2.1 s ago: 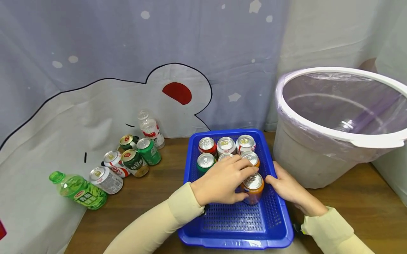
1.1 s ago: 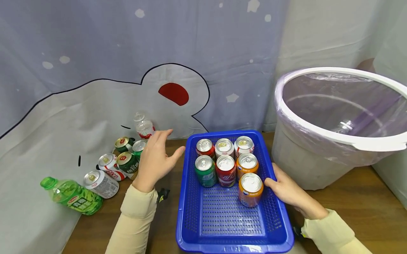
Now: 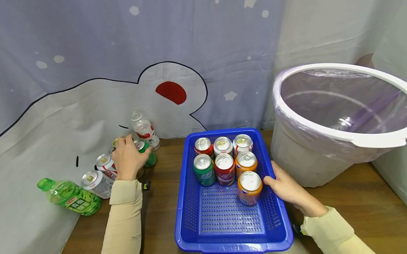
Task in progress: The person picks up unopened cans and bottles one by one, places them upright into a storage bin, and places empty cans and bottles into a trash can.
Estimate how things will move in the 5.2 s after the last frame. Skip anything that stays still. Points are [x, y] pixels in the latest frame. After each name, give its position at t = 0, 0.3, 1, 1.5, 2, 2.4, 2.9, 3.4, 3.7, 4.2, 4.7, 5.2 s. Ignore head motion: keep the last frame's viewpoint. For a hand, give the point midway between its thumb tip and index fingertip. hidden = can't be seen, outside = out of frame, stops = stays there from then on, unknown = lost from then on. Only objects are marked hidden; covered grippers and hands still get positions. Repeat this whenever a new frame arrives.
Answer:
green soda can: [147, 153] [147, 153] [147, 153] [156, 156] [162, 157] [164, 157] [162, 159] [159, 160] [159, 166] [179, 178] [203, 190] [217, 197]
left hand: [142, 141] [142, 143] [145, 145] [156, 147] [163, 148] [164, 150] [163, 151] [162, 152] [164, 156] [184, 166] [208, 182] [220, 192]

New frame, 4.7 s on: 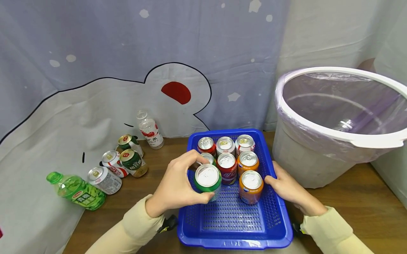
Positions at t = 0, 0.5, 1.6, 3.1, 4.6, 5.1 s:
green soda can: [207, 183] [219, 191] [231, 190] [229, 190] stops
left hand: [211, 179] [222, 190] [230, 188] [229, 182] [137, 150] [131, 154]

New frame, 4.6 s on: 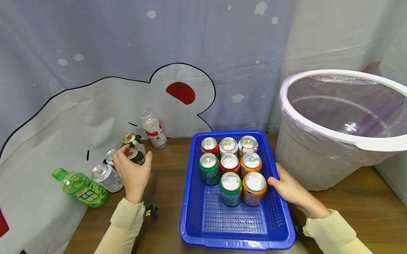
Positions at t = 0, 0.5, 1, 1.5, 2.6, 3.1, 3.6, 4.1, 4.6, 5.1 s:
dark green can with gold lid: [135, 157] [134, 159] [135, 158] [140, 159] [144, 160] [150, 156] [164, 159] [185, 173] [200, 184] [205, 186]
left hand: [141, 149] [135, 153] [135, 155] [139, 155] [142, 156] [148, 152] [163, 156] [185, 170] [200, 180] [206, 184]

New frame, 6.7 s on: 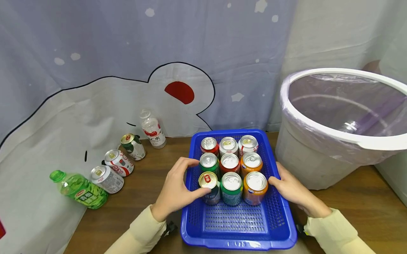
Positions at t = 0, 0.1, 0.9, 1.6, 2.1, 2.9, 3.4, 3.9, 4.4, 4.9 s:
dark green can with gold lid: [133, 147] [133, 147] [133, 147] [133, 147] [134, 147] [135, 147] [139, 142] [150, 148] [184, 170] [225, 200]
left hand: [204, 174] [193, 163] [140, 138] [129, 138] [132, 142] [135, 142] [141, 139] [153, 143] [183, 162] [223, 195]

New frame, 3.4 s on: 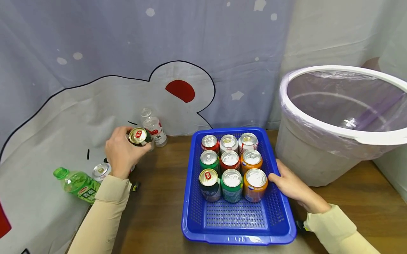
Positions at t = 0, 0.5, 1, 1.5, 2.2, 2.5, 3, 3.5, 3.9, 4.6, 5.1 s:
dark green can with gold lid: [141, 139] [152, 143] [183, 163] [222, 193] [254, 210] [260, 211] [263, 213] [264, 213] [261, 211] stops
left hand: [143, 137] [154, 141] [184, 159] [223, 191] [255, 210] [260, 210] [262, 212] [262, 209] [263, 209] [260, 209] [230, 184]

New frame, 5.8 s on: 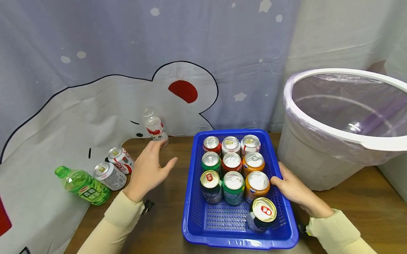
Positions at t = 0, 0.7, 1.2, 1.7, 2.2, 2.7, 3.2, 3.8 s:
white and red Coca-Cola can: [121, 160] [121, 160] [121, 160] [125, 161] [125, 162] [128, 160] [132, 160] [149, 170]
left hand: [172, 149] [133, 143] [123, 150] [124, 154] [125, 155] [128, 152] [135, 153] [155, 163]

